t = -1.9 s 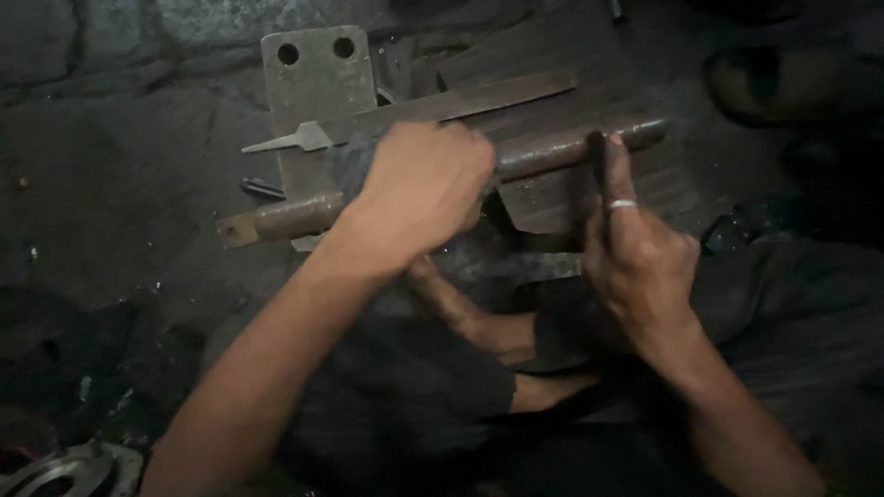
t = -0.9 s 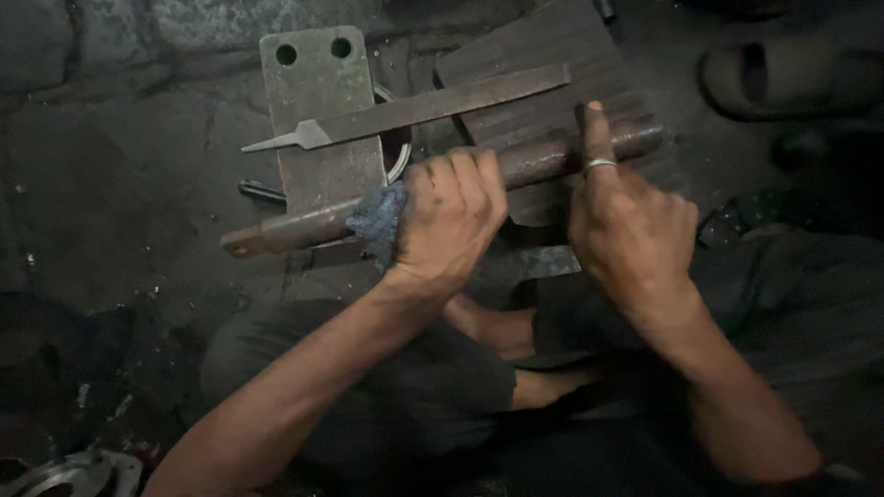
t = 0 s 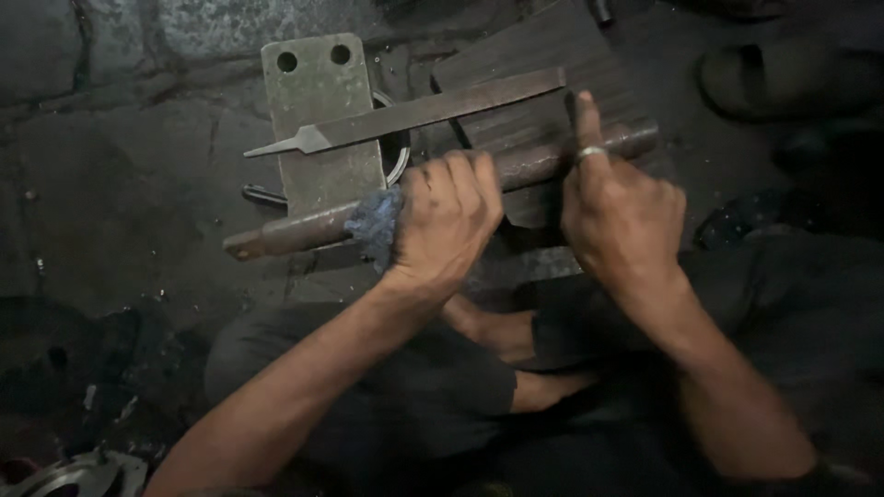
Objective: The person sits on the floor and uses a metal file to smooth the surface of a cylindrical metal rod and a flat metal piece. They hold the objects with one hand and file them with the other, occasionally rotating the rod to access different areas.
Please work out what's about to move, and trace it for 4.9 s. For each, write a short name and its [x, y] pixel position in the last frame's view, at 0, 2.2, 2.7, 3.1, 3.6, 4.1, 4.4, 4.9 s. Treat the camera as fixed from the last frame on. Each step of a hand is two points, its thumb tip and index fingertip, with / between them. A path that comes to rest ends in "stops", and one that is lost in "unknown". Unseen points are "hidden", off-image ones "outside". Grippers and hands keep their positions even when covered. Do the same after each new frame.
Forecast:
rusty cylindrical metal rod: [442, 191] hidden hidden hidden [475, 227] [424, 205] [426, 199] [428, 190]
short flat metal scraper: [572, 138] [582, 170] [744, 174] [788, 173] [690, 195] [717, 174] [670, 173] [651, 151]
blue rag: [376, 224] hidden hidden hidden hidden [461, 247] [465, 246] [472, 247]
right hand: [586, 176]/[593, 101] [584, 230]/[600, 155] [732, 188]/[759, 122] [783, 184]/[793, 111] [683, 206]/[667, 208] [719, 191]/[725, 139] [677, 192]/[684, 142] [655, 163]/[672, 113]

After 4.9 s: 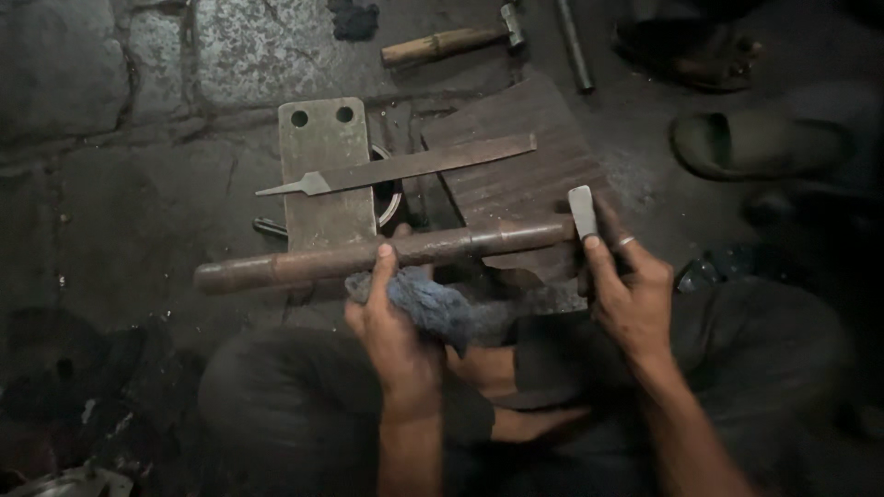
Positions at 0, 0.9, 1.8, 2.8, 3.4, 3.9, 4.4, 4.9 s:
rusty cylindrical metal rod: [392, 254] [410, 251] [416, 247] [416, 249] [416, 245] [415, 245] [415, 248] [425, 243]
short flat metal scraper: [588, 228] [591, 211] [598, 228] [603, 246] [619, 235] [608, 236] [595, 260] [604, 250]
blue rag: [428, 305] [461, 262] [358, 270] [355, 280] [355, 274] [353, 277] [353, 279] [474, 242]
left hand: [381, 253]/[383, 239] [464, 250]/[445, 223] [482, 257]/[448, 231] [456, 271]/[458, 229] [454, 272]/[458, 228] [459, 274]/[461, 233] [452, 274]/[455, 228] [456, 273]/[461, 226]
right hand: [592, 238]/[604, 197] [600, 224]/[610, 177] [602, 241]/[615, 200] [608, 257]/[624, 209] [608, 263]/[628, 213] [597, 266]/[617, 212] [593, 272]/[606, 218] [600, 260]/[614, 217]

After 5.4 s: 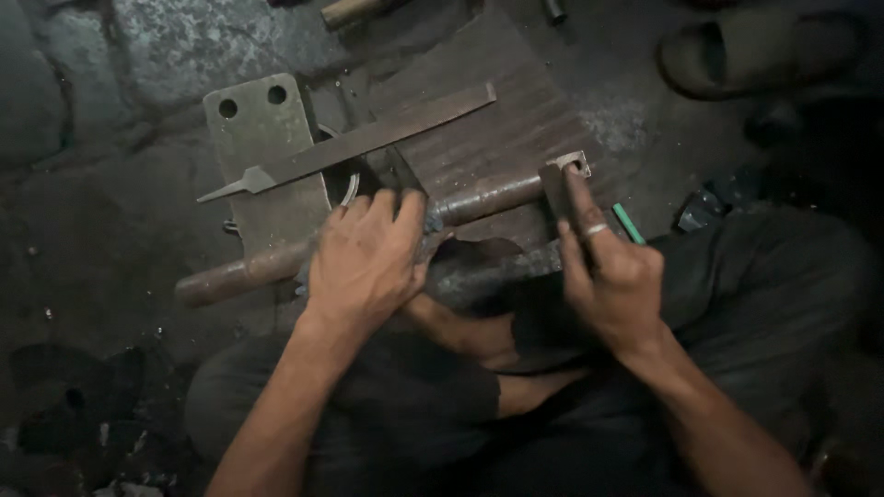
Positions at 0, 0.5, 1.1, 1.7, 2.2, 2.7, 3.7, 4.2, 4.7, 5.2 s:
rusty cylindrical metal rod: [383, 231] [376, 232] [382, 237] [386, 234] [385, 234] [384, 233] [381, 230] [378, 235] [364, 221] [360, 217]
short flat metal scraper: [564, 211] [541, 222] [558, 202] [552, 204] [526, 219] [516, 233] [550, 175] [505, 236] [526, 217] [501, 218]
blue rag: [431, 224] [427, 230] [431, 239] [309, 280] [309, 282] [308, 279] [309, 279] [307, 283] [414, 217] [393, 209]
left hand: [420, 259]/[412, 213] [424, 252]/[409, 209] [436, 247]/[412, 213] [428, 257]/[413, 217] [428, 254]/[414, 214] [431, 252]/[413, 213] [434, 248]/[414, 208] [423, 255]/[412, 212] [422, 225]/[388, 189] [411, 214]/[383, 186]
right hand: [571, 228]/[579, 176] [548, 234]/[556, 182] [550, 222]/[563, 169] [547, 225]/[557, 176] [533, 232]/[543, 182] [524, 234]/[531, 187] [545, 209]/[561, 158] [511, 234]/[518, 175] [525, 235]/[535, 178] [511, 223]/[511, 158]

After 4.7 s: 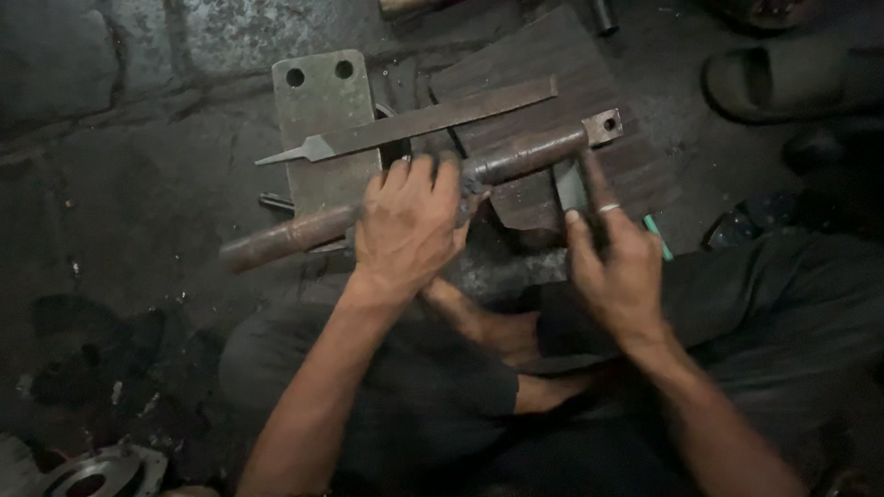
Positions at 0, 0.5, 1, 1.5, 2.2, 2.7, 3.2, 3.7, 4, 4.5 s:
rusty cylindrical metal rod: [421, 192] [417, 189] [429, 172] [432, 164] [434, 171] [430, 167] [433, 170] [434, 174] stops
long flat file with pointed tang: [412, 123] [412, 123] [412, 123] [412, 123] [412, 123] [412, 123] [412, 123] [412, 123] [412, 124] [431, 65]
short flat metal scraper: [577, 203] [556, 200] [589, 141] [603, 131] [621, 157] [628, 113] [626, 102] [629, 75] [493, 82] [446, 77]
blue rag: [470, 193] [451, 184] [467, 171] [470, 165] [468, 188] [460, 189] [460, 193] [463, 194] [466, 200] [460, 202]
left hand: [476, 202]/[449, 163] [469, 189]/[443, 161] [449, 191]/[451, 135] [463, 183]/[454, 125] [446, 196]/[472, 133] [438, 200]/[469, 139] [430, 195]/[462, 132] [438, 192]/[451, 134] [443, 196]/[454, 143] [438, 200]/[448, 142]
right hand: [573, 222]/[591, 165] [563, 207]/[574, 143] [592, 160]/[607, 97] [604, 154]/[619, 88] [645, 176]/[606, 118] [680, 149]/[604, 136] [659, 135]/[594, 119] [654, 108]/[636, 53] [514, 109]/[480, 58] [481, 89]/[474, 55]

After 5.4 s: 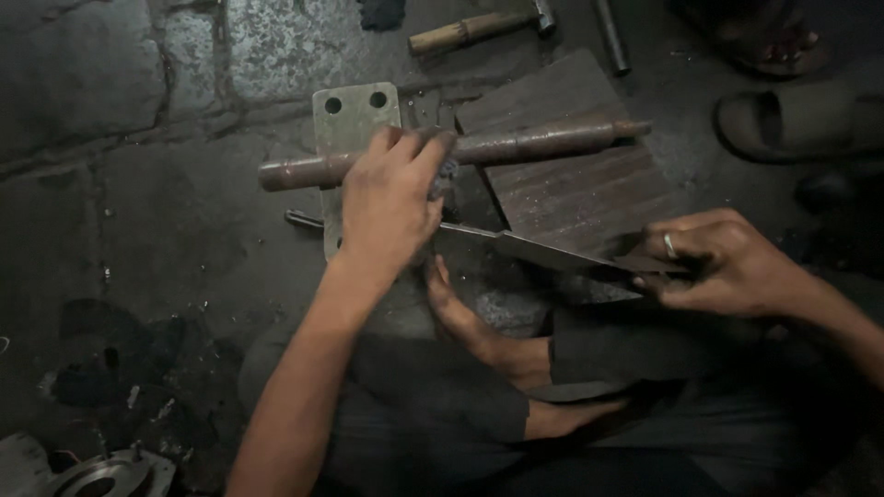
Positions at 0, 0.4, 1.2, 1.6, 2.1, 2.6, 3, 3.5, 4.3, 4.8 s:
long flat file with pointed tang: [552, 253] [545, 245] [553, 234] stops
short flat metal scraper: [656, 262] [632, 262] [624, 282] [625, 244] [616, 242] [611, 239] [606, 243] [612, 248] [604, 237] [617, 242]
blue rag: [445, 179] [462, 182] [487, 257] [488, 259] [489, 258] [490, 251] [487, 256] [418, 317] stops
left hand: [435, 189]/[448, 134] [453, 205]/[464, 155] [511, 270]/[494, 254] [510, 265]/[494, 253] [508, 261]/[491, 261] [509, 262]/[494, 253] [513, 264]/[496, 252] [519, 263]/[498, 253] [519, 266]/[492, 268] [520, 264]/[494, 262]
right hand: [659, 293]/[647, 259] [644, 286]/[624, 241] [649, 299]/[650, 247] [645, 274]/[637, 223] [639, 281]/[622, 239] [650, 282]/[627, 244] [656, 271]/[617, 240] [654, 273]/[619, 244] [665, 273]/[626, 240] [677, 277]/[623, 236]

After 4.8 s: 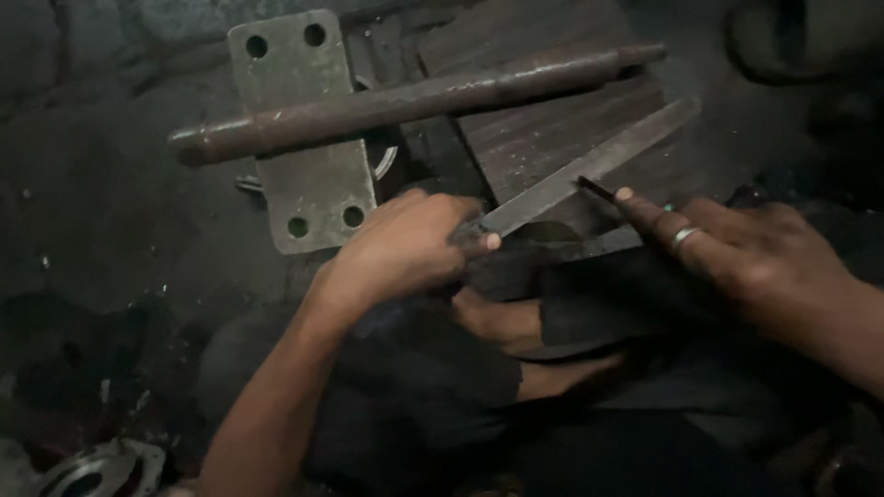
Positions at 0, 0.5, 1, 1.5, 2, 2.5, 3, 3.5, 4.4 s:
long flat file with pointed tang: [546, 195] [543, 193] [553, 192] [560, 201] [558, 212] [551, 223] [544, 210] stops
short flat metal scraper: [612, 200] [594, 193] [619, 199] [701, 191] [692, 224] [628, 211] [619, 198] [605, 208] [598, 193]
blue rag: [387, 312] [381, 314] [387, 312] [324, 295] [356, 314] [445, 342] [441, 325] [409, 323] [398, 323]
left hand: [498, 240]/[470, 235] [497, 241]/[472, 234] [498, 244]/[470, 233] [458, 278]/[462, 247] [469, 292]/[483, 242] [502, 264]/[480, 235] [516, 279]/[502, 250] [505, 246]/[483, 262] [505, 244]/[484, 273]
right hand: [681, 237]/[619, 194] [671, 240]/[610, 191] [682, 236]/[616, 195] [728, 245]/[717, 199] [723, 255]/[727, 220] [646, 249]/[644, 207] [657, 244]/[632, 193] [686, 222]/[610, 202] [702, 210]/[619, 190]

